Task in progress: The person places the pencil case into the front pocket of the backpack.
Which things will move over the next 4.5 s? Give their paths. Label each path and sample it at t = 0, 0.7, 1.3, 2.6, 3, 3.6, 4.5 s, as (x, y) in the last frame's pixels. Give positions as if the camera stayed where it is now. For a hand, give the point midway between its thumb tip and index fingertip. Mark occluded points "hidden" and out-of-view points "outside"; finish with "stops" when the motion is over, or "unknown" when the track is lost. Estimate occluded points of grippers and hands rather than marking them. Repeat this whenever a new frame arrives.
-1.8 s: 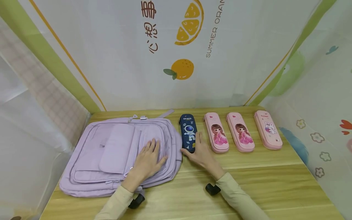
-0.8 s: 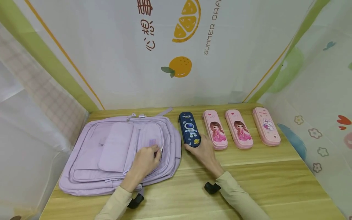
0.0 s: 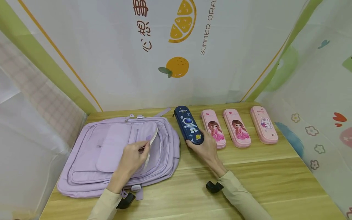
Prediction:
navy astronaut pencil case: (189, 125) (176, 130) (160, 147) (143, 153) (140, 156) stops
left hand: (146, 144) (128, 138) (117, 135) (110, 132) stops
right hand: (191, 135) (182, 140) (171, 149) (153, 151) (151, 154) (142, 154) (167, 139)

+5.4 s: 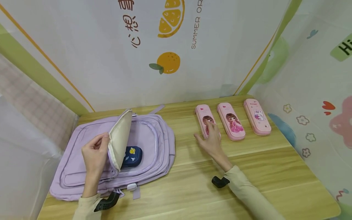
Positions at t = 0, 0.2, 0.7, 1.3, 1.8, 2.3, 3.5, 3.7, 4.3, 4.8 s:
pink princess pencil case: (207, 122) (207, 122) (208, 123) (210, 122) (203, 118) (188, 116) (152, 135) (149, 135) (144, 131) (140, 132)
right hand: (198, 128) (203, 129) (209, 134) (212, 134) (207, 130) (195, 129) (167, 139) (164, 136) (155, 131) (148, 133)

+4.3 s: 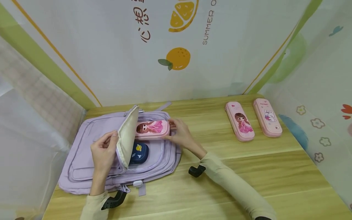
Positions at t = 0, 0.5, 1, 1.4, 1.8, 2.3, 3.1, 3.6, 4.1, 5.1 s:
pink princess pencil case: (151, 129) (146, 130) (144, 131) (142, 133) (146, 133) stops
pink princess pencil case: (240, 121) (240, 121) (240, 121) (240, 121) (240, 121) (240, 121) (240, 121) (239, 121) (240, 121) (220, 114)
left hand: (114, 133) (114, 133) (115, 133) (115, 133) (115, 134) (114, 134) (117, 135) (118, 135) (119, 135) (121, 135)
right hand: (162, 129) (155, 131) (150, 132) (150, 132) (163, 128) (190, 122) (232, 124) (242, 131) (244, 133) (227, 128)

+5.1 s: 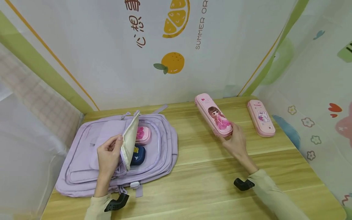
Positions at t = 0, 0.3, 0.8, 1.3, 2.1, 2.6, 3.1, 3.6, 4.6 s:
pink princess pencil case: (214, 115) (198, 118) (181, 127) (169, 138) (158, 143) (153, 145) (145, 147) (140, 148) (142, 148)
right hand: (222, 129) (209, 131) (196, 137) (187, 145) (178, 141) (171, 145) (158, 147) (150, 145) (166, 135)

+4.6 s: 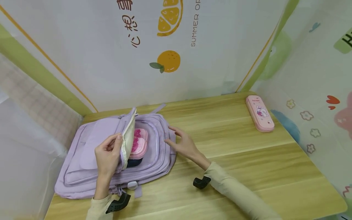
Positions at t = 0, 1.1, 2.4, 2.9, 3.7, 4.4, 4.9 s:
pink bunny pencil case: (260, 113) (260, 113) (260, 113) (260, 114) (260, 113) (250, 110) (241, 107)
left hand: (118, 135) (125, 137) stops
right hand: (164, 134) (228, 114) (264, 125) (265, 126) (267, 127) (257, 123) (249, 121)

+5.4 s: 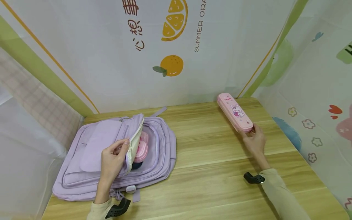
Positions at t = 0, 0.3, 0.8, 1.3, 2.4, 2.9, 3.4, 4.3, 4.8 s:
pink bunny pencil case: (235, 112) (228, 112) (217, 112) (205, 115) (181, 126) (169, 133) (160, 132) (150, 129) (145, 130)
left hand: (126, 141) (126, 141) (126, 141) (125, 141) (125, 141) (122, 139) (117, 137) (114, 134) (117, 134)
right hand: (244, 127) (237, 126) (228, 125) (217, 128) (199, 135) (188, 137) (180, 134) (168, 129) (161, 130)

